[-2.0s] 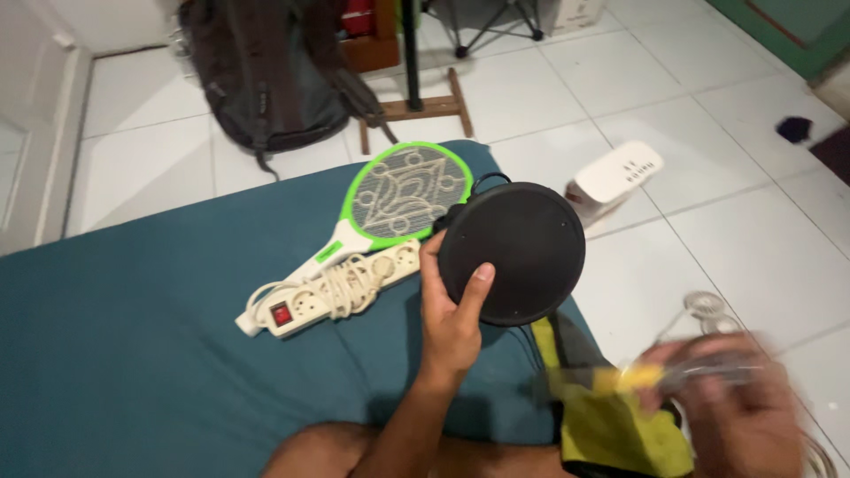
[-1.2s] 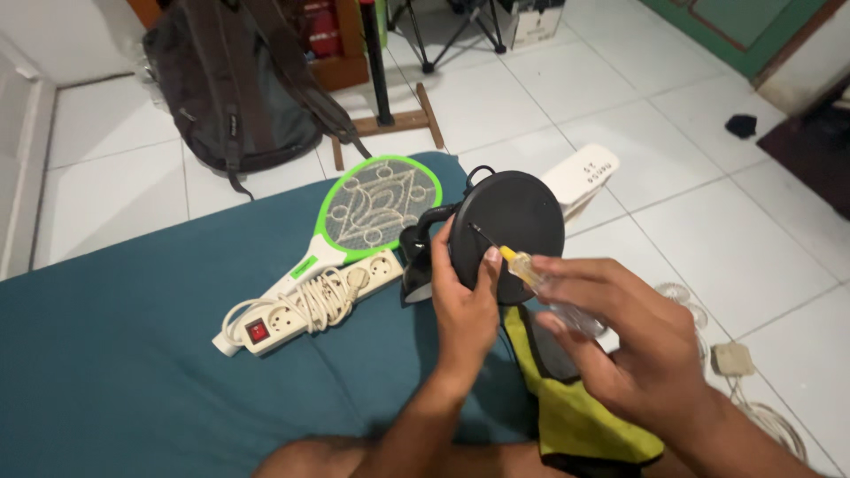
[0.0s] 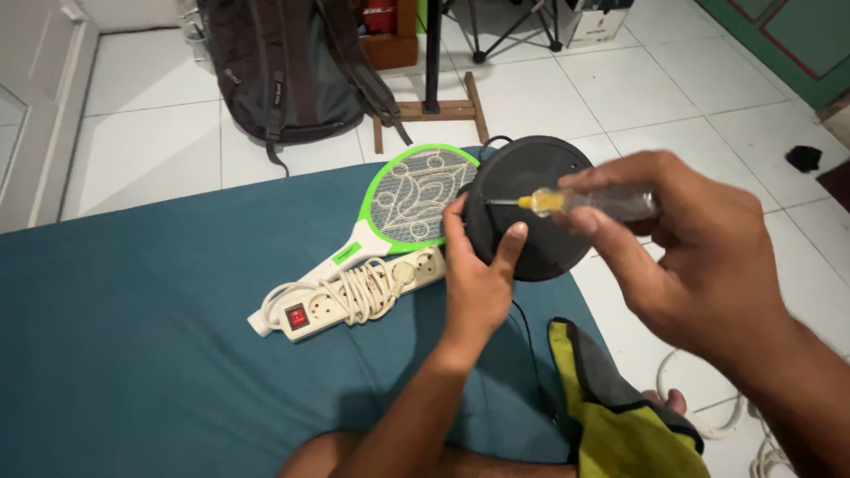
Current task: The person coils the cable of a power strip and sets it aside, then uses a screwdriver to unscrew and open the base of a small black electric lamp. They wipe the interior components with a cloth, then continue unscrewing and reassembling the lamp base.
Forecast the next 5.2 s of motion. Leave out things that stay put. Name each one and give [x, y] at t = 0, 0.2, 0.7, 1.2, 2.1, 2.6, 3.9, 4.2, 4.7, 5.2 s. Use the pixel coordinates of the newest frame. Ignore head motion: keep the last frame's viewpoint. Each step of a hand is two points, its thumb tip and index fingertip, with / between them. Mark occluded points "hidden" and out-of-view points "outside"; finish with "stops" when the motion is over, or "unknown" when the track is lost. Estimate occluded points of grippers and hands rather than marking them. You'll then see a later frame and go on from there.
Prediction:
black desk lamp: [525, 207] [525, 212] [507, 204] [506, 201] [498, 217] [483, 211] [487, 201] [506, 188] stops
round black base cover: [531, 208] [536, 212] [515, 204] [514, 201] [503, 217] [488, 211] [492, 202] [511, 188] stops
yellow and clear screwdriver: [568, 202] [557, 222] [533, 208] [509, 194] [498, 186] [485, 185] [495, 181] [532, 190] [663, 262] [613, 289]
left hand: [521, 224]/[483, 192] [528, 232]/[491, 188] [521, 228]/[478, 178] [521, 225]/[479, 172] [521, 238]/[456, 167] [514, 231]/[446, 158] [512, 229]/[444, 157] [514, 232]/[451, 157] stops
right hand: [577, 222]/[583, 189] [551, 227]/[574, 205] [549, 226]/[534, 203] [527, 219]/[508, 167] [524, 195]/[505, 155] [518, 190]/[439, 110] [518, 207]/[462, 123] [552, 212]/[524, 172] [675, 271]/[681, 252] [626, 338]/[621, 297]

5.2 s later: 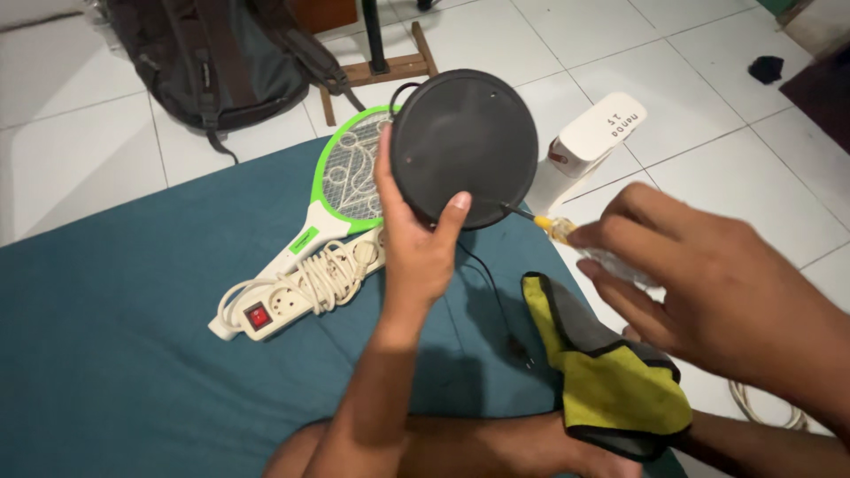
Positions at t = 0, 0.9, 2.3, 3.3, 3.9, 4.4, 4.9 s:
black desk lamp: [461, 149] [446, 150] [436, 147] [440, 155] [419, 158] [425, 161] [428, 176]
round black base cover: [465, 149] [450, 151] [440, 149] [442, 155] [423, 158] [429, 161] [430, 176]
yellow and clear screwdriver: [574, 236] [529, 204] [528, 196] [591, 149] [504, 308] [520, 302] [653, 256]
left hand: [465, 194]/[391, 126] [457, 195]/[378, 134] [448, 193]/[368, 139] [449, 199]/[371, 141] [425, 208]/[375, 166] [427, 208]/[374, 165] [429, 200]/[383, 171]
right hand: [590, 283]/[583, 243] [577, 241]/[533, 200] [547, 226]/[520, 168] [626, 177]/[622, 144] [520, 317]/[518, 306] [533, 311]/[531, 301] [662, 258]/[661, 243]

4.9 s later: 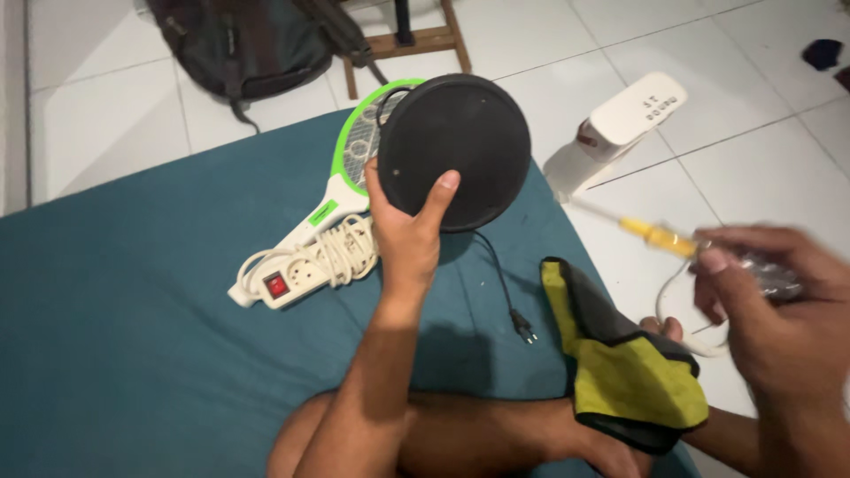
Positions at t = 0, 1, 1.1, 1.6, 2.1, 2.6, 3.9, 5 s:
black desk lamp: [452, 153] [489, 165] [486, 162] [478, 156] [480, 156] [476, 156] [503, 151] [479, 153]
round black base cover: [454, 153] [506, 168] [500, 167] [490, 161] [494, 159] [489, 159] [529, 150] [497, 156]
yellow and clear screwdriver: [684, 247] [603, 124] [595, 124] [586, 112] [591, 101] [569, 107] [661, 89] [611, 102]
left hand: [452, 178]/[406, 146] [505, 192]/[454, 167] [501, 190]/[449, 164] [490, 185]/[439, 160] [495, 184]/[445, 161] [491, 183]/[439, 160] [542, 181]/[486, 152] [497, 189]/[445, 161]
right hand: [694, 249]/[694, 234] [619, 141]/[632, 120] [605, 142]/[614, 116] [598, 129]/[599, 71] [618, 114]/[601, 46] [598, 143]/[561, 60] [663, 102]/[672, 41] [612, 118]/[627, 35]

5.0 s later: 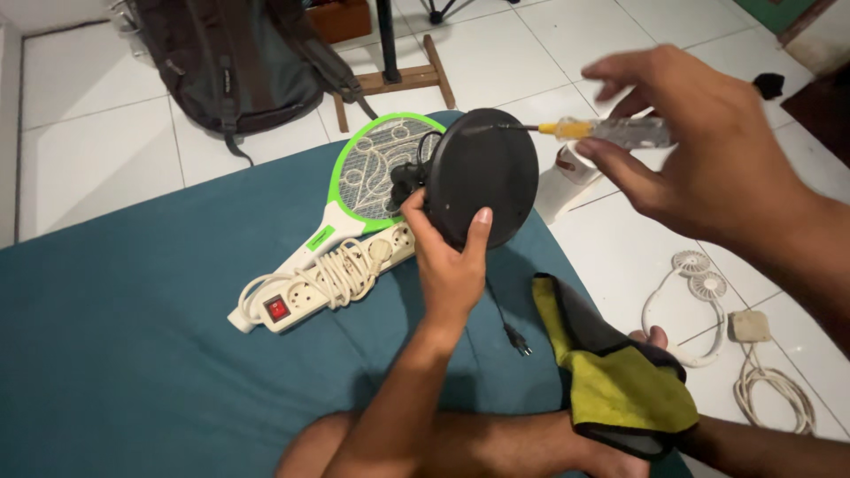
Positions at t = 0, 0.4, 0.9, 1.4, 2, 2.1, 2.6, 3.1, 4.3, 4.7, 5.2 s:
black desk lamp: [467, 178] [470, 178] [468, 174] [454, 168] [465, 178] [463, 177] [460, 184] [479, 209] [463, 195] [467, 196] [467, 189]
round black base cover: [485, 179] [482, 180] [479, 174] [493, 183] [487, 360] stops
yellow and clear screwdriver: [584, 129] [579, 132] [594, 213] [594, 231] [576, 380] [580, 380] [589, 322] [551, 215] [549, 283] [555, 294] [555, 269]
left hand: [486, 211]/[436, 186] [478, 214]/[410, 164] [447, 225]/[413, 154] [428, 215]/[409, 147] [415, 196]/[401, 149] [413, 197]/[402, 150] [402, 195]/[393, 154] [459, 208]/[426, 161] [445, 213]/[398, 156] [456, 219]/[402, 150] [466, 228]/[406, 148]
right hand: [586, 143]/[594, 72] [578, 152]/[593, 87] [534, 132]/[532, 125] [545, 157]/[534, 155] [517, 328]/[514, 321] [519, 326]/[515, 313] [542, 266]/[533, 252] [503, 211]/[509, 192] [499, 242]/[497, 217] [503, 225]/[505, 224] [520, 256]/[510, 221]

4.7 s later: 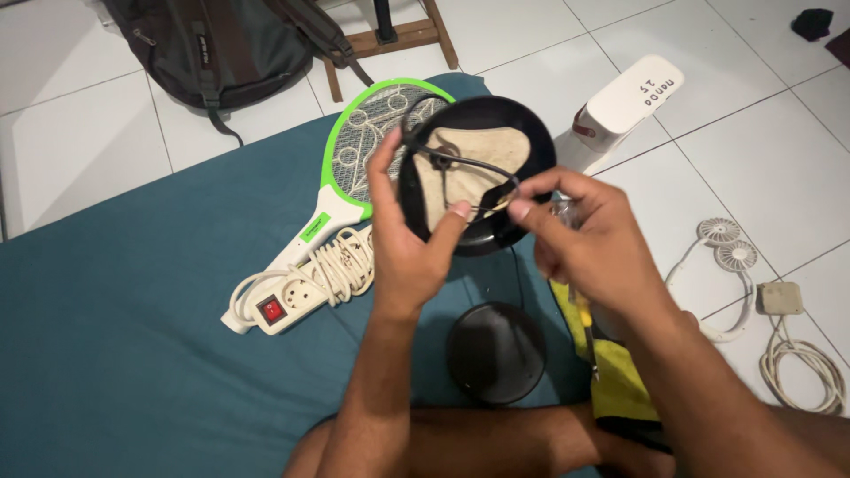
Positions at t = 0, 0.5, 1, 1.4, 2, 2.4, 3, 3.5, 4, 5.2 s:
black desk lamp: [477, 175] [476, 168] [469, 168] [443, 164] [436, 178] [452, 177] [462, 181] [568, 206] [525, 195] [497, 185]
yellow and clear screwdriver: [579, 285] [595, 251] [602, 279] [620, 290] [558, 273] [564, 283] [558, 290] [624, 342] [579, 411] [579, 411]
yellow and grey cloth: [616, 378] [616, 378] [616, 378] [616, 378] [616, 378] [616, 378] [616, 378] [616, 378] [697, 387] hidden
left hand: [465, 202]/[400, 125] [476, 211]/[404, 123] [461, 194]/[396, 127] [435, 191]/[363, 128] [429, 200]/[362, 140] [450, 201]/[378, 133] [460, 206]/[391, 136] [548, 258]/[543, 180] [522, 239]/[504, 181] [516, 235]/[439, 160]
right hand: [518, 206]/[520, 204] [538, 240]/[526, 200] [617, 209]/[589, 214] [543, 224]/[529, 198] [502, 219]/[482, 210] [518, 212]/[495, 223] [530, 225]/[501, 219] [575, 274]/[561, 271] [561, 316]/[577, 280] [571, 230]/[573, 207]

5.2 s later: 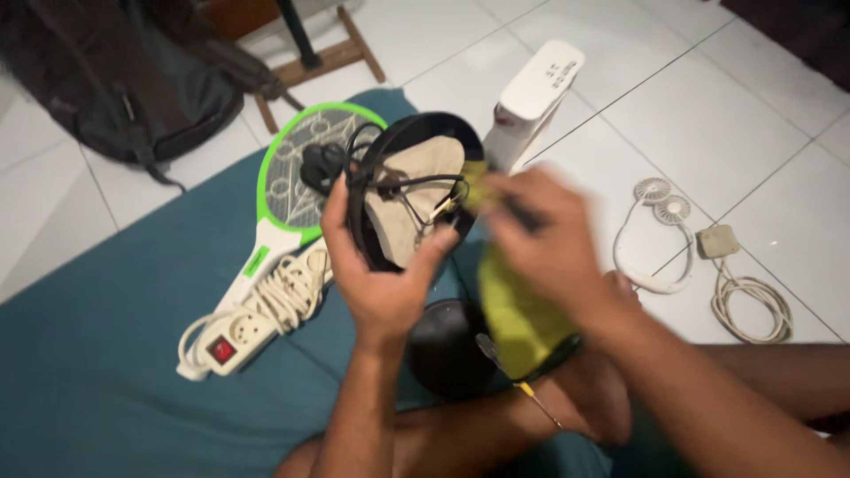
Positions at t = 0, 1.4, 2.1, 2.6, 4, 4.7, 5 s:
black desk lamp: [412, 190] [462, 198] [453, 199] [444, 198] [425, 198] [402, 196] [426, 195]
left hand: [441, 232]/[353, 177] [445, 259]/[416, 157] [433, 256]/[404, 153] [416, 255]/[380, 157] [420, 224]/[372, 170] [393, 212]/[355, 181] [422, 215]/[382, 185]
right hand: [490, 218]/[489, 197] [493, 220]/[488, 151] [503, 213]/[481, 150] [476, 242]/[485, 181] [469, 283]/[473, 177] [514, 220]/[539, 174] [477, 221]/[478, 191]

